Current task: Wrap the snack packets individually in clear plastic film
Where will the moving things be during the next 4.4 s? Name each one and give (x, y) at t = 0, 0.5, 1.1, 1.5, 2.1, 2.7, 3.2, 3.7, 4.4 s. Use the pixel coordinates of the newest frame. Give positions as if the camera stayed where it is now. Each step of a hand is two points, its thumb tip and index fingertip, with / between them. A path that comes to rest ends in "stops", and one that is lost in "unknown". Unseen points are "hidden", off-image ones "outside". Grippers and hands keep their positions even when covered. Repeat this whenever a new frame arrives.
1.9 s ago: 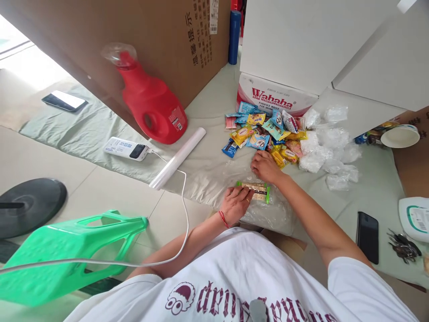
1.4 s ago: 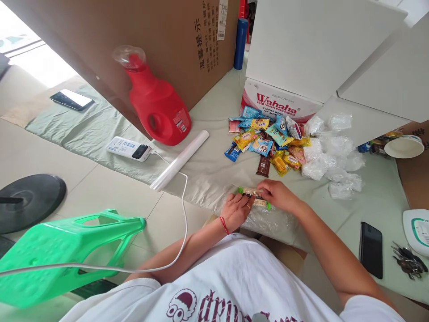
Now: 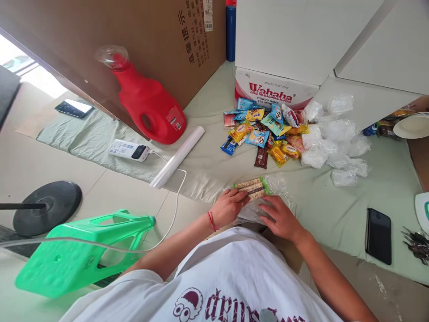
green-edged snack packet: (251, 189) (253, 189) (247, 190) (245, 188) (242, 186) (254, 186) (252, 190) (268, 181) (378, 169)
clear plastic film sheet: (258, 199) (258, 194) (243, 191) (234, 188) (242, 186) (258, 186) (253, 191) (268, 181) (378, 169)
left hand: (245, 204)/(252, 201) (243, 200)/(250, 201) (235, 208)/(238, 205) (216, 182)/(215, 177) (226, 184)/(223, 187) (244, 186)/(248, 181) (245, 187)/(248, 184) (271, 204)/(277, 201) (255, 190)/(259, 188)
right hand: (262, 217)/(255, 209) (262, 202)/(257, 204) (250, 182)/(251, 184) (249, 181)/(249, 183) (245, 187)/(238, 182) (270, 182)/(270, 168) (260, 192)/(261, 196) (284, 195)/(272, 191) (381, 173)/(381, 171)

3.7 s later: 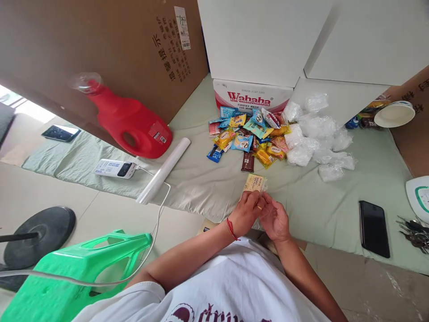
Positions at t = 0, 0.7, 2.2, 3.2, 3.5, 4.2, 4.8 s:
green-edged snack packet: (255, 185) (367, 158) (374, 131) stops
clear plastic film sheet: (255, 185) (367, 158) (374, 131) stops
clear plastic film sheet: hidden hidden (269, 173) (258, 192) (260, 192) (269, 201) (268, 196)
left hand: (259, 208)/(265, 204) (240, 195)/(244, 193) (242, 195)/(240, 187) (255, 192)/(252, 194) (250, 186)/(249, 191) (258, 201)/(266, 201) (238, 205)/(236, 207)
right hand: (270, 198)/(259, 195) (362, 164)/(363, 163) (274, 174)/(274, 175) (264, 197)/(265, 189) (268, 199)/(269, 196) (287, 197)/(278, 197) (294, 192)/(292, 195)

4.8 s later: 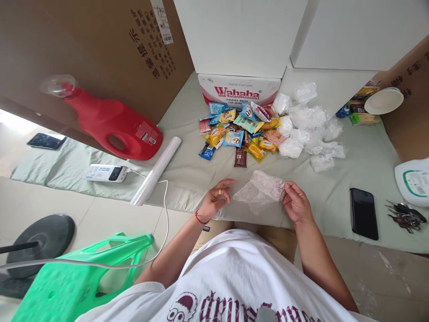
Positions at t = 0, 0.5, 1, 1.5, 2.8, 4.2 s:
clear plastic film sheet: (260, 190) (259, 193) (250, 191) (254, 188) (249, 180) (233, 205)
left hand: (231, 201)/(229, 203) (249, 192)/(248, 194) (251, 194)/(248, 194) (229, 183)/(226, 185) (233, 192)/(234, 194) (195, 219)/(198, 208)
right hand: (285, 184)/(284, 188) (276, 184)/(275, 187) (259, 192)/(260, 191) (276, 167)/(279, 170) (259, 203)/(261, 203) (244, 178)/(245, 181)

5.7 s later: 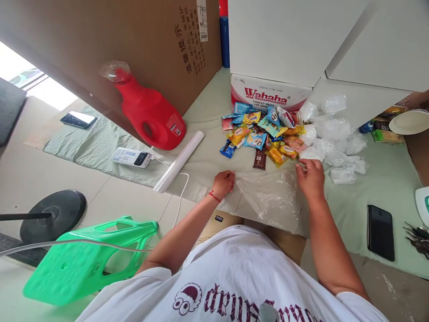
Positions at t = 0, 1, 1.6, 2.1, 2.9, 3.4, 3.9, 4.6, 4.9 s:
dark brown snack packet: (260, 159) (260, 159) (260, 159) (260, 159) (260, 159) (260, 159) (259, 154) (258, 192) (263, 187)
left hand: (235, 173)/(233, 181) (241, 168)/(242, 172) (244, 181)/(248, 186) (250, 181)/(251, 170) unknown
right hand: (297, 164)/(297, 163) (231, 212)/(228, 213) (224, 215)/(220, 212) (295, 212)/(288, 210) (305, 224)/(307, 219) (256, 224)/(250, 216) (255, 158)/(261, 156) (262, 199)/(257, 186) (267, 192)/(263, 187)

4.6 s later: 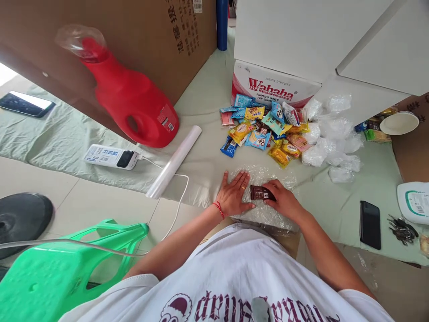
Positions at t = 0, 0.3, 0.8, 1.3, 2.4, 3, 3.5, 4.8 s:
dark brown snack packet: (261, 192) (267, 187) (265, 190) (258, 195) (247, 195) (246, 194) (252, 198) (251, 197)
light blue snack packet: (258, 140) (258, 140) (258, 140) (258, 140) (264, 198) (259, 195) (266, 198) (261, 197)
left hand: (256, 205)/(250, 175) (255, 205)/(251, 177) (256, 209)/(251, 177) (255, 211)/(251, 177) (254, 209)/(251, 176) (253, 210)/(250, 176) (235, 226)/(249, 226) (226, 185)/(226, 185)
right hand: (267, 199)/(261, 186) (273, 193)/(267, 187) (270, 196)/(263, 185) (262, 203)/(256, 192) (268, 190)/(264, 189) (263, 202)/(255, 187) (273, 207)/(267, 191) (273, 196)/(264, 193)

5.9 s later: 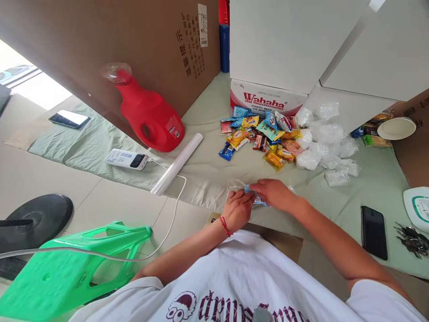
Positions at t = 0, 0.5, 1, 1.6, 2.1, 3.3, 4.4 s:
clear plastic film sheet: (256, 193) (257, 196) (263, 196) (258, 200) (266, 193) (371, 141) (371, 141)
dark brown snack packet: hidden hidden hidden hidden (264, 192) (372, 141) (372, 141)
light blue snack packet: (257, 196) (253, 195) (257, 193) (257, 200) (266, 192) (370, 142) (370, 142)
clear plastic film sheet: (337, 178) (337, 178) (337, 178) (337, 178) (337, 178) (337, 178) (287, 197)
left hand: (251, 204)/(258, 197) (235, 188)/(230, 187) (251, 189)/(255, 194) (258, 200)/(251, 193) (272, 218)/(280, 214) (236, 188)/(237, 186) (276, 192)/(277, 198)
right hand: (257, 192)/(253, 192) (257, 206)/(246, 202) (260, 212)/(248, 207) (273, 206)/(270, 204) (283, 203)/(276, 204) unknown

